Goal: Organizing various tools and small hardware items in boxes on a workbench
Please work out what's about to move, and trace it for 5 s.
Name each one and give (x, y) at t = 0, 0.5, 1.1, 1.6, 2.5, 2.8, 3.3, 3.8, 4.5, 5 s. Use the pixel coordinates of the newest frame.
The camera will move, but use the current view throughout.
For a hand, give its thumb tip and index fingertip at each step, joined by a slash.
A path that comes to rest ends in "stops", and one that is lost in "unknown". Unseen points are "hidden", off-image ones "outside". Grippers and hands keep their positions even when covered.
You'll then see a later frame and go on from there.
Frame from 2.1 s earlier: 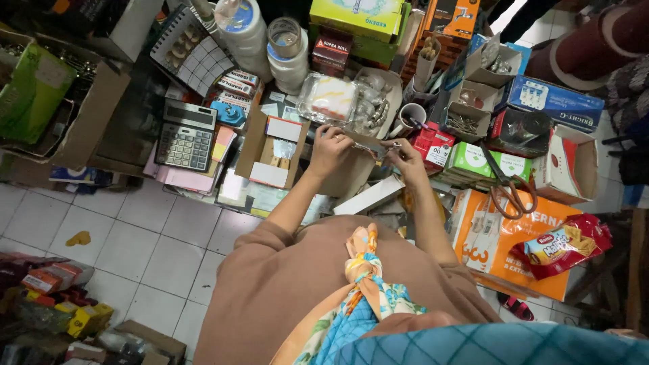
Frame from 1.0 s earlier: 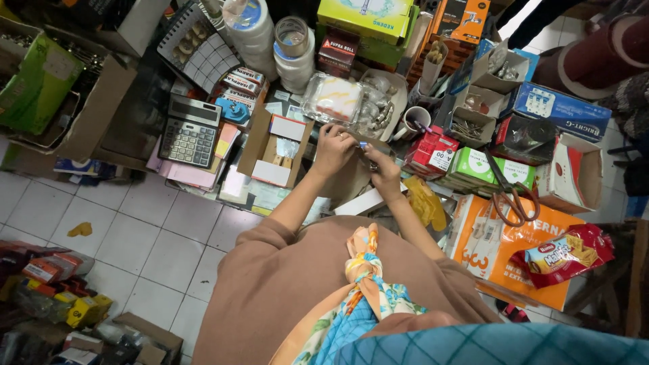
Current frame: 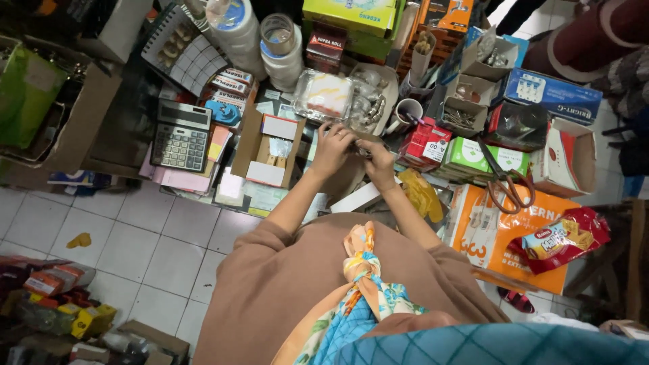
blue-tipped marker pen: (363, 151) (363, 151) (379, 158) (373, 154) (372, 157) (372, 159) (409, 120) (407, 117) (411, 121) (410, 116)
left hand: (350, 151)/(354, 139) (345, 143)/(358, 132) (357, 153)/(361, 141) (356, 153)/(359, 144) (363, 151)/(367, 148) (362, 153)/(365, 151) (351, 150)/(354, 128) (334, 169)/(334, 147) (327, 180)/(328, 165) (321, 169)/(326, 158)
right hand: (364, 152)/(359, 144) (356, 150)/(356, 142) (371, 165)/(381, 154) (364, 160)/(372, 152) (369, 158)/(372, 152) (369, 161)/(370, 153) (403, 128)/(412, 118) (404, 123)/(412, 116) (410, 139)/(419, 121) (392, 185)/(390, 171)

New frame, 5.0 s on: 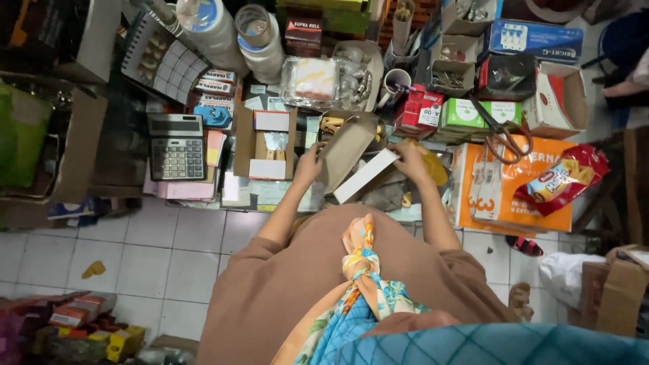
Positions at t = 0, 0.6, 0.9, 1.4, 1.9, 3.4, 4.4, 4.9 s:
cardboard box with black printed lid: (355, 160) (335, 188) (333, 188) (329, 188) (331, 187) (328, 192) (335, 191) (336, 187)
yellow plastic wrapper: (434, 167) (434, 167) (434, 167) (434, 167) (434, 167) (434, 167) (434, 167) (420, 163)
left hand: (321, 158)/(324, 146) (314, 146)/(325, 147) (315, 146)/(325, 144) (309, 214)/(314, 198) (313, 212)/(321, 205) (302, 179)/(312, 165) (311, 186)/(315, 175) (312, 184)/(317, 170)
right hand: (392, 161)/(388, 148) (367, 194)/(371, 192) (364, 192)/(369, 189) (351, 188)/(356, 170) (377, 184)/(387, 170) (334, 205)/(332, 196) (401, 189)/(411, 184) (385, 154)/(393, 150)

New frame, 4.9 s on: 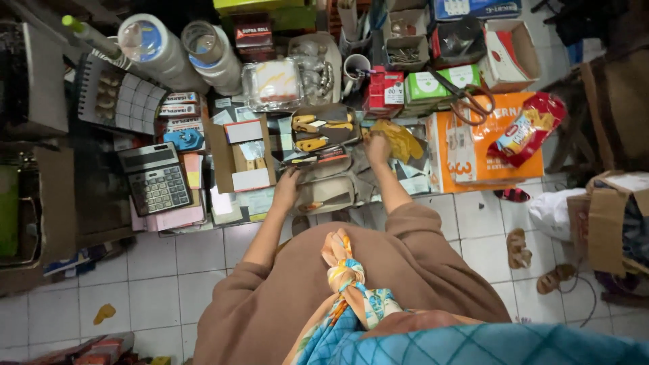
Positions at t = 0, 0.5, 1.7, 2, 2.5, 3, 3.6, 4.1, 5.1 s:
yellow plastic wrapper: (400, 140) (389, 136) (391, 150) stops
wooden-handled scraper: hidden (405, 126) (330, 196) (317, 203) (323, 195) (323, 195) hidden hidden hidden
wooden-handled scraper: hidden hidden (392, 182) (392, 182) (389, 180) (420, 165) (308, 196) (307, 195) (316, 188)
left hand: (301, 186)/(302, 172) (299, 180)/(300, 167) (300, 205)/(302, 191) (301, 205)/(303, 189) (297, 201)/(298, 189) (300, 198)/(299, 188) (296, 201)/(296, 188) (302, 205)/(298, 190) (303, 194)/(295, 188)
right hand: (365, 139)/(371, 134) (403, 128)/(412, 122) (308, 200)/(306, 196) (315, 196)/(315, 192) (390, 186)/(394, 177) (434, 169)/(443, 159) (316, 195)/(309, 188) (310, 196)/(306, 193) (364, 162)/(369, 157)

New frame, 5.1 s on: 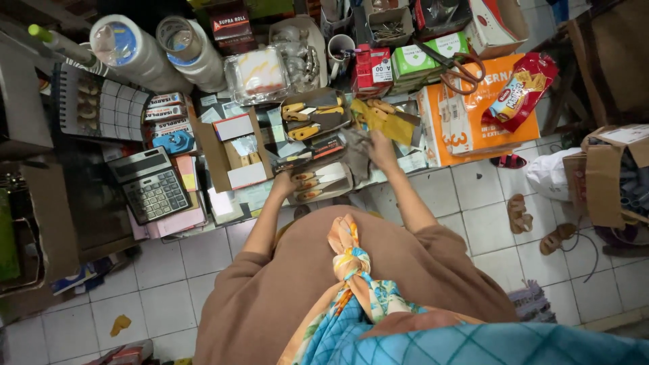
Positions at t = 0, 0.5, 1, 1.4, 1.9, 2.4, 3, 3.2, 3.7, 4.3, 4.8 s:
grey cloth rag: (358, 150) (426, 115) (406, 127) (406, 127) (406, 127) (406, 127) (392, 120) (363, 140) (371, 148) stops
yellow plastic wrapper: (385, 122) (379, 128) (368, 169) stops
yellow plastic sleeve: hidden hidden hidden hidden hidden hidden (422, 127) (407, 132) stops
wooden-handled scraper: hidden hidden hidden (370, 115) (316, 176) (310, 179) (318, 174) (318, 174) (318, 174) (318, 174) hidden
wooden-handled scraper: hidden hidden hidden hidden hidden hidden hidden hidden (383, 106) (380, 105) (304, 186)
left hand: (304, 182)/(295, 177) (300, 180)/(297, 175) (306, 179)/(297, 172) (300, 161)/(296, 169) (300, 160)/(295, 170) (306, 164)/(299, 172) (307, 161)/(298, 169) (307, 162)/(298, 170) (303, 162)/(296, 171) (306, 162)/(300, 170) (299, 169)/(295, 174)
right hand: (362, 143)/(366, 137) (431, 120)/(449, 102) (355, 134)/(358, 122) (366, 128)/(375, 109) (316, 186)/(306, 177) (317, 172)/(315, 170) (389, 133)/(394, 120) (361, 157)/(366, 142) (388, 109)/(390, 102) (392, 108)/(388, 102) (305, 191)/(297, 185)

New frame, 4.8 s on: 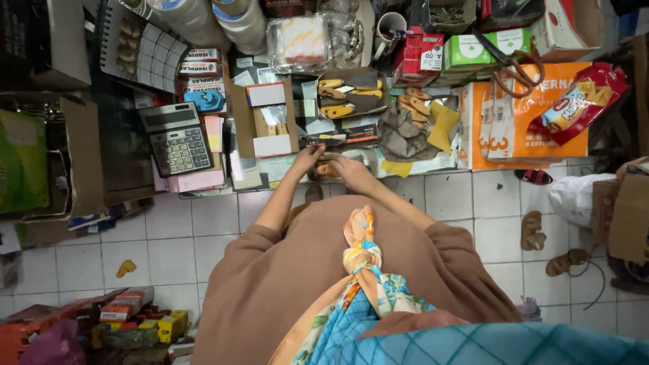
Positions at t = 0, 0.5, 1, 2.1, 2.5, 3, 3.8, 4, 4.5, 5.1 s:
yellow plastic sleeve: (442, 126) (442, 126) (445, 123) (441, 102) (440, 115) stops
wooden-handled scraper: hidden hidden hidden (421, 108) (421, 114) (344, 156) (334, 165) (329, 159) hidden hidden
left hand: (328, 145)/(322, 149) (326, 157)/(320, 158) (329, 150)/(320, 152) (326, 147)/(315, 147) (326, 143)/(319, 132) (331, 151)/(331, 137) (330, 177)/(333, 167) (282, 133)/(280, 128) (288, 126)/(262, 111) (283, 133)/(257, 108)
right hand: (333, 167)/(325, 160) (338, 168)/(337, 162) (420, 120)/(424, 109) (426, 120)/(438, 104) (422, 121)/(428, 109) (360, 158)/(357, 155) (345, 170)/(343, 162) (343, 176)/(343, 170) (329, 173)/(328, 164) (301, 154)/(294, 138)

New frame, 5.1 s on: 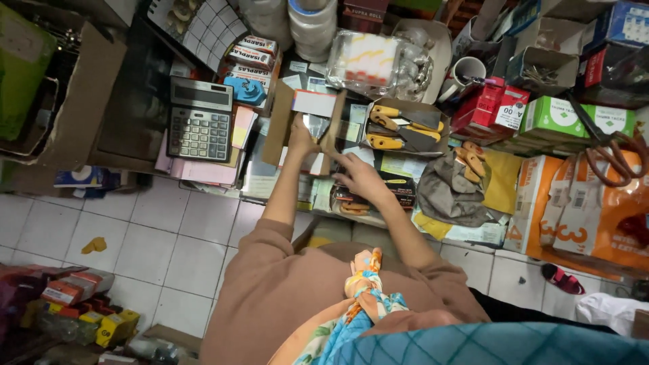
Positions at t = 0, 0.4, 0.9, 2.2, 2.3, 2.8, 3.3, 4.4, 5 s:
yellow plastic sleeve: (502, 181) (502, 181) (502, 181) (502, 181) (502, 181) (502, 181) (502, 181) (610, 206) (533, 221)
bundle of plastic-wrapped scrapers: (314, 129) (315, 128) (313, 139) (312, 132) (311, 130) (299, 148) (403, 164) (479, 176) (491, 171)
left hand: (317, 149)/(298, 114) (323, 144)/(301, 118) (310, 162)/(306, 161) (325, 156)/(302, 137) (327, 154)/(303, 138) (292, 178)/(285, 163) (384, 205)/(389, 160) (461, 201)/(462, 175) (479, 172)/(499, 166)
right hand: (334, 177)/(331, 157) (327, 170)/(326, 160) (333, 163)/(330, 150) (337, 169)/(336, 150) (337, 167)/(335, 149) (339, 171)/(339, 158) (386, 178)/(384, 176) (588, 227)/(594, 217) (519, 242)/(521, 231)

